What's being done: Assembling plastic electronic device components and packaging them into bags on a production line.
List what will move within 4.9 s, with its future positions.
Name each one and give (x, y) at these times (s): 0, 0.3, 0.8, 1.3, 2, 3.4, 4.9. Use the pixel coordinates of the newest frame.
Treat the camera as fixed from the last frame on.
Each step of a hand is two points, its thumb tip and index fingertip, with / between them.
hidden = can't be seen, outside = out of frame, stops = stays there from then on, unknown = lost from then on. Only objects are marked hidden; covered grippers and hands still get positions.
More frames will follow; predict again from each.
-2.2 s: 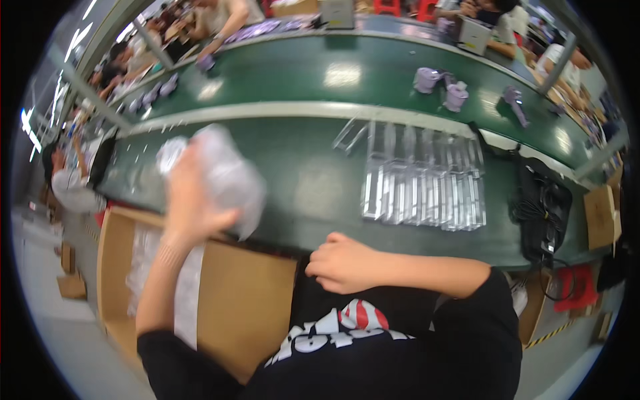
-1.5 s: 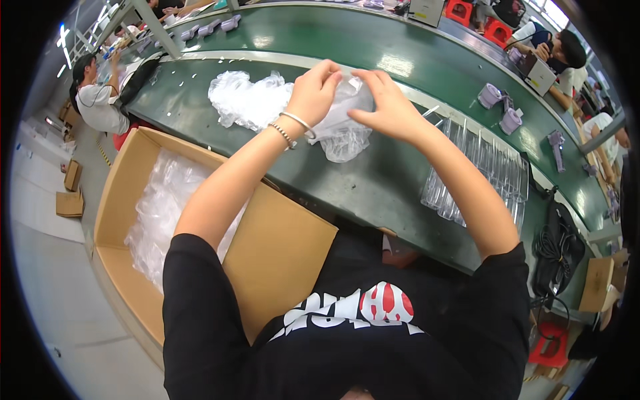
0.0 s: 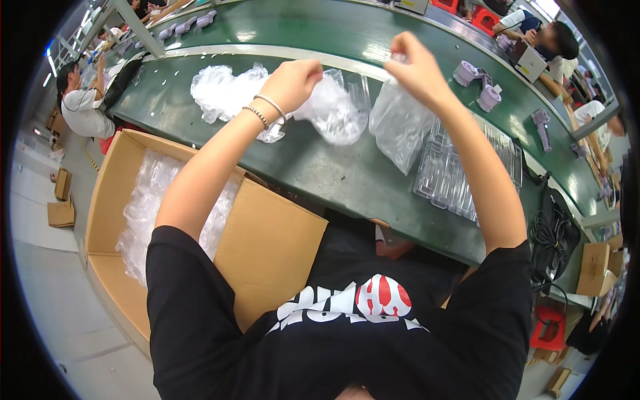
bunch of clear plastic bags: (335, 108) (361, 107) (395, 103) (398, 100) (353, 114) (324, 116) (295, 97)
pile of bagged clear plastic covers: (230, 95) (230, 95) (230, 95) (230, 95) (239, 91) (219, 80) (226, 79)
left hand: (319, 75)/(317, 71) (349, 42)/(347, 40) (309, 61)/(307, 56) (306, 25)/(322, 38) (269, 82)/(264, 85) (271, 50)/(270, 54) (213, 70)/(211, 72)
right hand: (390, 62)/(394, 50) (343, 77)/(353, 61) (377, 49)/(379, 42) (328, 79)/(331, 50) (326, 59)/(323, 45) (278, 72)/(289, 73) (292, 47)/(289, 45)

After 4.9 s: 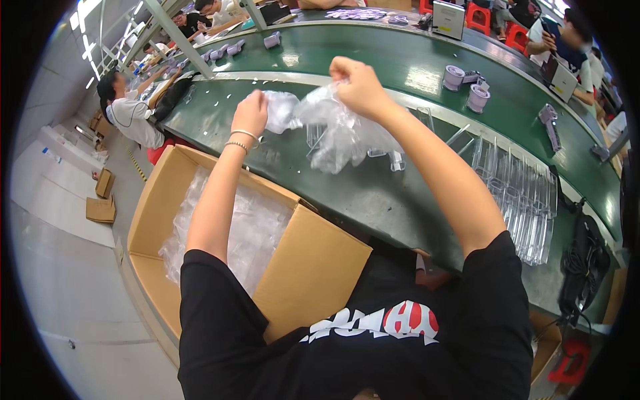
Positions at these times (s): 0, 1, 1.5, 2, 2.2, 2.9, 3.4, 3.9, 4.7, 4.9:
bunch of clear plastic bags: (345, 130) (344, 133) (336, 123) (319, 102) (340, 111) (348, 115) (354, 102) (359, 96) (455, 120) (482, 123)
pile of bagged clear plastic covers: (280, 110) (287, 96) (277, 85) (265, 91) (253, 98) hidden hidden hidden hidden hidden
left hand: (265, 99)/(263, 100) (275, 89)/(272, 88) (273, 60)/(280, 65) (246, 109)/(245, 109) (234, 77)/(232, 78) (279, 89)/(272, 90) (291, 84)/(289, 82) (306, 91)/(293, 84) (362, 81)/(362, 78) (365, 43)/(361, 44)
right hand: (340, 82)/(337, 79) (319, 94)/(321, 79) (284, 90)/(293, 76) (308, 59)/(307, 55) (315, 64)/(329, 55) (307, 79)/(315, 78) (298, 77)/(317, 69) (320, 65)/(339, 62) (435, 84)/(434, 86) (468, 79)/(467, 83)

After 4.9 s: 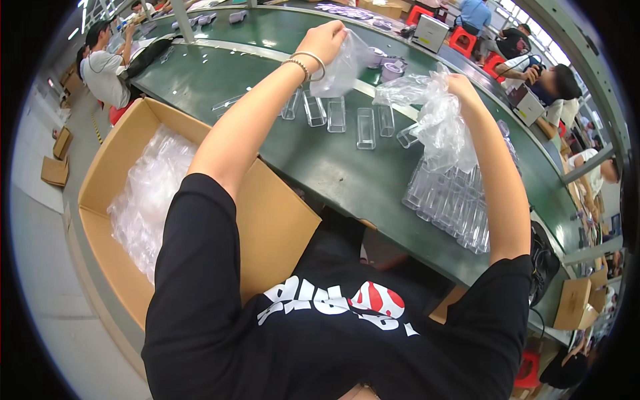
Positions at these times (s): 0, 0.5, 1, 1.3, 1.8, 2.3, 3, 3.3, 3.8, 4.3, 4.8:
bunch of clear plastic bags: (440, 120) (433, 142) (426, 147) (431, 155) (445, 103) (380, 171) (349, 213) (349, 234) (329, 232) (327, 228) (324, 226)
single clear plastic bag: hidden hidden hidden hidden hidden hidden hidden hidden (187, 170) (191, 162) (147, 181)
left hand: (349, 32)/(345, 33) (353, 40)/(347, 42) (338, 44)/(340, 50) (336, 51)/(332, 57) (446, 127)/(477, 89) (389, 180)/(383, 145) (253, 213)/(254, 178) (173, 206)/(178, 182) (193, 179)/(192, 176) (186, 173)/(184, 154) (143, 172)/(143, 171)
right hand: (434, 80)/(433, 84) (415, 89)/(422, 99) (402, 92)/(414, 101) (407, 99)/(419, 106) (487, 77)/(477, 68) (460, 193)/(443, 156) (364, 201)/(350, 187) (367, 233)/(345, 210) (337, 231)/(323, 213) (328, 226)/(316, 209) (323, 224)/(312, 203)

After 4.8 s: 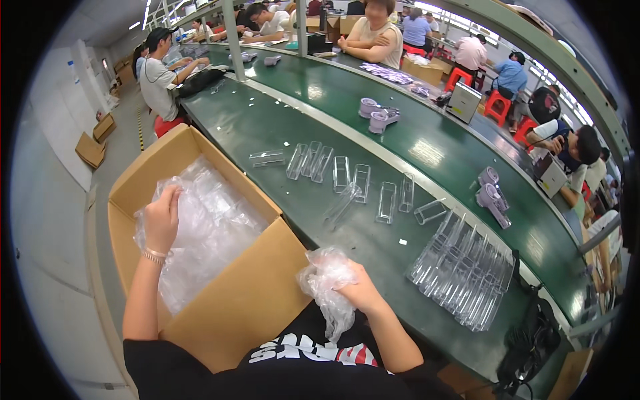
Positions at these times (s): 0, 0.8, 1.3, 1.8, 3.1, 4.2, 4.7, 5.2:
bunch of clear plastic bags: (329, 285) (358, 333) (339, 294) (432, 259) (393, 230) (346, 343) (355, 299) (342, 241)
single clear plastic bag: (180, 205) (327, 309) (337, 292) (432, 266) (398, 240) hidden hidden hidden
left hand: (179, 196)/(178, 195) (384, 355)/(361, 333) (410, 373)/(396, 351) (408, 293)/(421, 283) (375, 290)/(390, 284) (344, 345)/(342, 332) (377, 311)/(365, 301) (466, 325)/(453, 307)
right hand: (328, 283)/(323, 262) (351, 334)/(334, 324) (371, 307)/(365, 285) (431, 260)/(429, 237) (378, 244)/(396, 232) (344, 344)/(326, 347) (356, 308)/(355, 257) (358, 227)/(357, 216)

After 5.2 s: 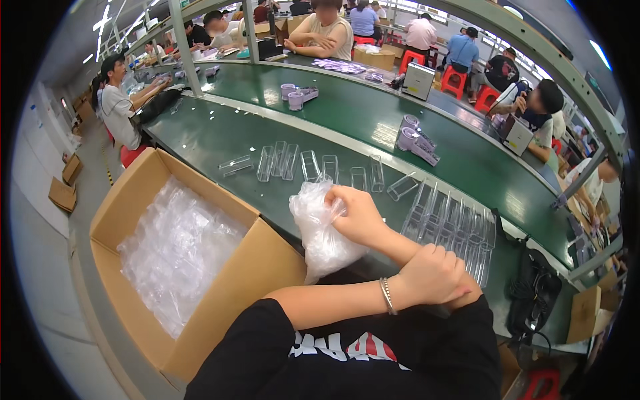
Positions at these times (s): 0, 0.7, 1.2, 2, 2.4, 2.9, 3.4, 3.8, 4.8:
bunch of clear plastic bags: (322, 232) (419, 169) (232, 213) hidden hidden hidden hidden hidden (197, 246)
pair of purple device housings: (298, 95) (298, 95) (298, 95) (298, 95) (287, 97) (314, 105) (353, 142) (343, 142) (343, 142)
left hand: (463, 287)/(445, 272) (437, 207)/(447, 156) (235, 175)/(219, 187) (276, 129)/(267, 126) (288, 111)/(284, 86) (314, 111)/(316, 100) (340, 152)/(351, 125) (127, 214)/(118, 201) (216, 269)/(219, 260)
right hand: (335, 216)/(332, 205) (410, 186)/(416, 171) (357, 249)/(341, 188) (468, 275)/(467, 268) (410, 326)/(411, 338) (400, 338)/(402, 348) (422, 323)/(415, 326) (432, 324)/(431, 322) (214, 236)/(223, 239)

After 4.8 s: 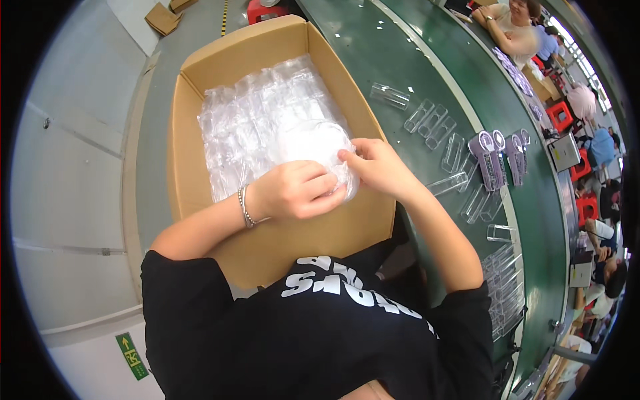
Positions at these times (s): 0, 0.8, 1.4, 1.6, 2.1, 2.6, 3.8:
bunch of clear plastic bags: (318, 155) (348, 148) (352, 140) (352, 150) (362, 148) (373, 119) (285, 165)
left hand: (324, 191)/(337, 189) (332, 161)/(344, 135) (360, 174)/(345, 170) (348, 180)/(340, 177) (372, 140)/(385, 128) (395, 143)/(406, 125) (294, 150)/(284, 148)
right hand: (341, 157)/(344, 162) (356, 141)/(351, 147) (374, 136)/(369, 139) (371, 121)/(362, 131) (386, 118)/(374, 127) (403, 101)/(392, 106) (503, 121)/(500, 119)

